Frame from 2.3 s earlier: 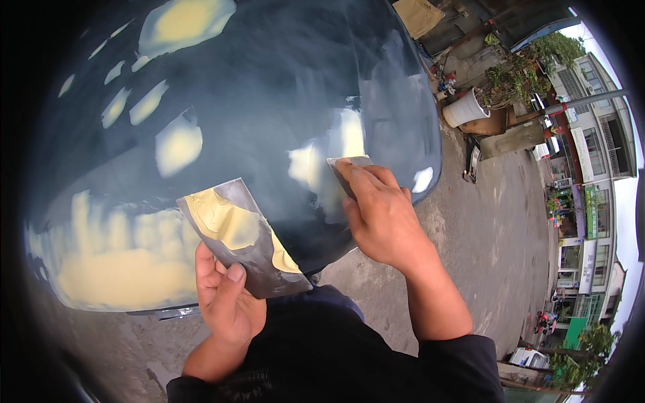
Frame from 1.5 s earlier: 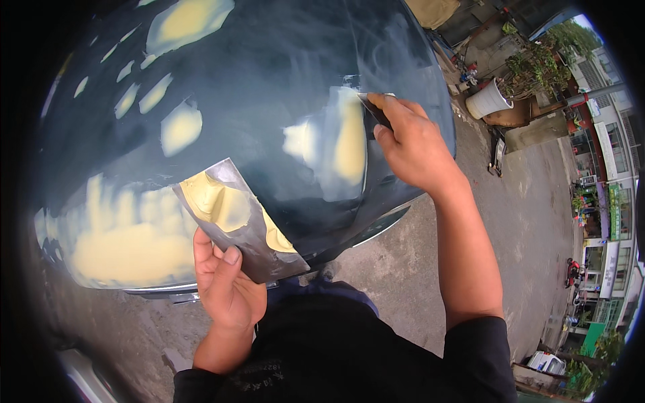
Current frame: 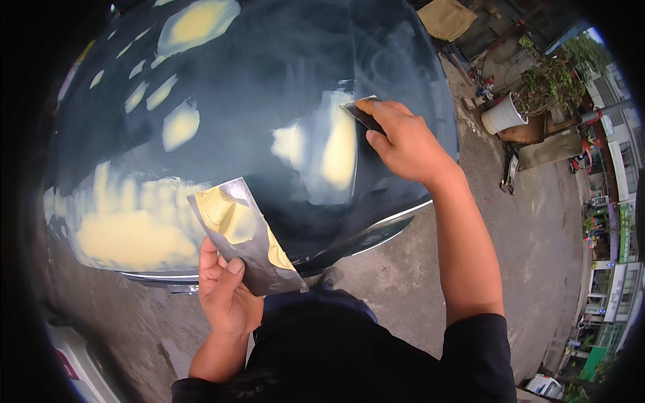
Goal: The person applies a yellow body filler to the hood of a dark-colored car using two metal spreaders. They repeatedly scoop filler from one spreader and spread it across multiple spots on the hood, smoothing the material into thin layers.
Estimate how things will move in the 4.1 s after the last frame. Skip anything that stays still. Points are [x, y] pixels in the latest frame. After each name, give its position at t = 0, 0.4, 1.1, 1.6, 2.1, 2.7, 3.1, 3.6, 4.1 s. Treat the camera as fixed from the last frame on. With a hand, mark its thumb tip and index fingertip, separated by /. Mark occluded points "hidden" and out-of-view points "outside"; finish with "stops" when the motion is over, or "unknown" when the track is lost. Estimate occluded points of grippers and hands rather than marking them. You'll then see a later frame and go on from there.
large metal spreader with yellow filler: [245, 238] [260, 237] [325, 267] [351, 267] [401, 288] [358, 311] [352, 280] [352, 261] [353, 271]
small dark metal spreader: [364, 114] [369, 213] [409, 283] [427, 276] [423, 283] [407, 305] [430, 262] [385, 269] [394, 288]
left hand: [235, 265]/[225, 223] [248, 265]/[238, 224] [311, 283]/[310, 246] [348, 296]/[331, 255] [397, 307]/[407, 274] [344, 313]/[357, 288] [335, 297]/[343, 268] [339, 290]/[336, 256] [349, 292]/[334, 257]
right hand: [376, 137]/[365, 106] [373, 242]/[358, 212] [425, 291]/[421, 242] [433, 268]/[440, 227] [433, 276]/[450, 229] [409, 320]/[406, 308] [412, 283]/[425, 254] [380, 295]/[385, 279] [388, 310]/[398, 276]

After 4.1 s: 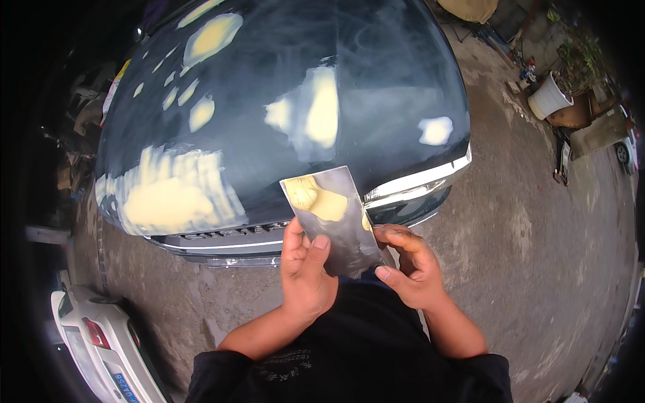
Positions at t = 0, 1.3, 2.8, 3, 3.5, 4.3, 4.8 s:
large metal spreader with yellow filler: [332, 221] [272, 222] [320, 223] [313, 209] [295, 207] [311, 218] [319, 216]
small dark metal spreader: [381, 247] [389, 181] [374, 247] [403, 228] [412, 207] [423, 154] [419, 124]
left hand: [324, 241]/[314, 207] [266, 248]/[248, 213] [309, 241]/[302, 207] [307, 236]/[294, 199] [296, 237]/[278, 201] [304, 239]/[292, 207] [309, 236]/[298, 205]
right hand: [376, 272]/[383, 232] [386, 205]/[372, 187] [372, 282]/[368, 254] [393, 256]/[391, 231] [414, 233]/[405, 207] [427, 176]/[417, 151] [425, 146]/[415, 121]

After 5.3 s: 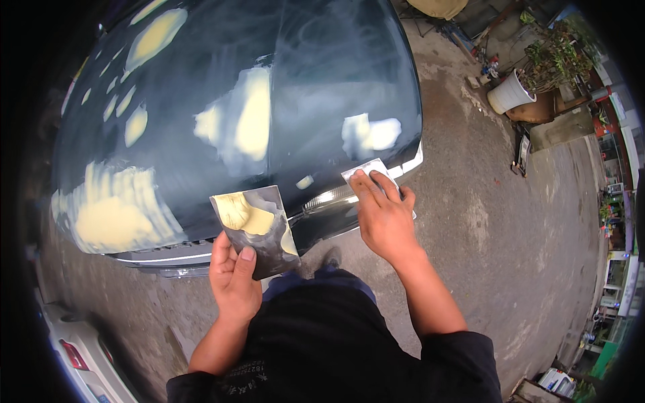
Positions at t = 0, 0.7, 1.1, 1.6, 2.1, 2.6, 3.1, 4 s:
large metal spreader with yellow filler: [255, 231] [262, 224] [302, 211] [273, 189] [280, 220] [279, 220] [278, 222] [284, 215]
small dark metal spreader: [369, 179] [378, 167] [351, 207] [389, 168] [384, 137] [395, 164] [395, 150] [400, 167]
left hand: [246, 253]/[235, 219] [253, 244]/[243, 211] [290, 234]/[289, 199] [265, 230]/[256, 190] [268, 246]/[263, 208] [269, 242]/[265, 206] [269, 245]/[264, 210] [273, 237]/[270, 202]
right hand: [368, 199]/[360, 173] [373, 193]/[367, 165] [354, 240]/[343, 208] [388, 196]/[383, 163] [388, 160]/[379, 134] [394, 187]/[389, 158] [396, 173]/[390, 146] [397, 190]/[396, 165]

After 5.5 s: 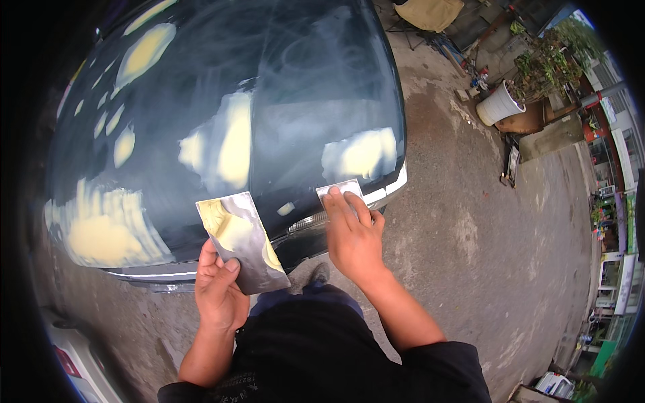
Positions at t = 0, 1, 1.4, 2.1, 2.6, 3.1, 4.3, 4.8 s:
large metal spreader with yellow filler: [243, 243] [244, 250] [247, 255] [252, 253] [277, 240] [269, 244] [284, 240] [257, 232]
small dark metal spreader: [341, 199] [358, 200] [378, 158] [396, 159] [330, 269] [394, 134] [368, 266] [374, 259]
left hand: [232, 264]/[224, 226] [234, 270]/[224, 232] [238, 275]/[229, 238] [241, 273]/[232, 236] [266, 259]/[259, 222] [259, 263]/[251, 224] [270, 256]/[274, 218] [250, 261]/[241, 211]
right hand: [336, 223]/[333, 195] [347, 224]/[354, 192] [373, 176]/[382, 148] [385, 177]/[395, 152] [327, 301]/[330, 265] [394, 156]/[396, 129] [388, 271]/[389, 226] [383, 258]/[399, 210]

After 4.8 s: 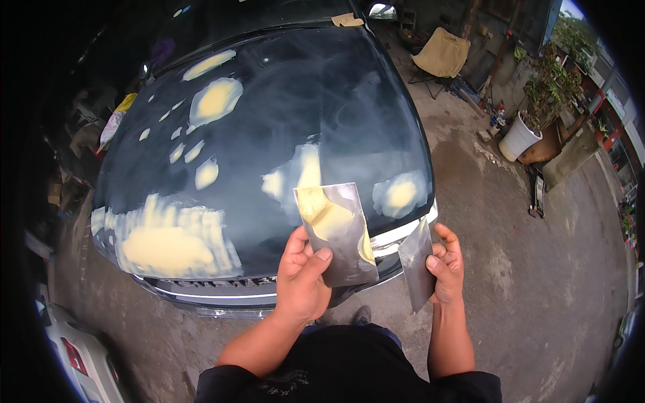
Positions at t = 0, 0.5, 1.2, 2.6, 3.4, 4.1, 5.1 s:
large metal spreader with yellow filler: [337, 234] [369, 264] [477, 264] [451, 159] [431, 144] [426, 144] [425, 146]
small dark metal spreader: [417, 264] [403, 276] [515, 254] [466, 110] [387, 80] [382, 84] [376, 84]
left hand: [330, 253]/[325, 220] [369, 280]/[389, 250] [468, 262]/[475, 246] [453, 172]/[445, 163] [437, 154]/[425, 150] [431, 152]/[420, 149] [430, 155]/[419, 152]
right hand: [424, 260]/[433, 226] [415, 275]/[436, 240] [518, 273]/[518, 245] [473, 122]/[461, 107] [399, 83]/[381, 78] [393, 85]/[376, 81] [388, 89]/[372, 83]

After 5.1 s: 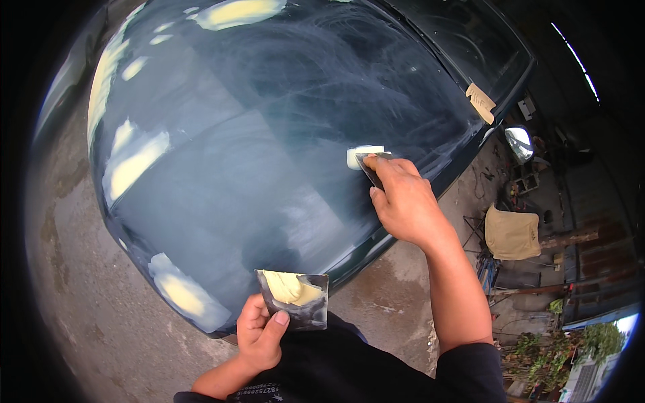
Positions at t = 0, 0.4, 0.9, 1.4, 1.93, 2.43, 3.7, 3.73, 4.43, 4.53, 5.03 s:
large metal spreader with yellow filler: [295, 299] [297, 299] [297, 265] [297, 257] [309, 254] [319, 235] [310, 253] [313, 251] [307, 246] [312, 241] [320, 244]
small dark metal spreader: [374, 167] [367, 158] [372, 260] [358, 156] [394, 169] [390, 230] [493, 150] [495, 148] [416, 88] [406, 88] [392, 98]
left hand: [280, 314]/[279, 293] [282, 314]/[281, 293] [284, 286]/[279, 256] [292, 285]/[270, 252] [306, 280]/[286, 253] [314, 272]/[290, 229] [312, 271]/[284, 240] [316, 269]/[287, 238] [320, 267]/[276, 247] [325, 263]/[282, 240] [327, 266]/[286, 241]
right hand: [377, 191]/[371, 160] [377, 178]/[370, 152] [373, 306]/[363, 271] [381, 176]/[357, 166] [414, 189]/[392, 175] [397, 261]/[392, 230] [493, 161]/[492, 140] [494, 160]/[494, 139] [429, 103]/[412, 86] [419, 100]/[401, 86] [404, 113]/[387, 99]

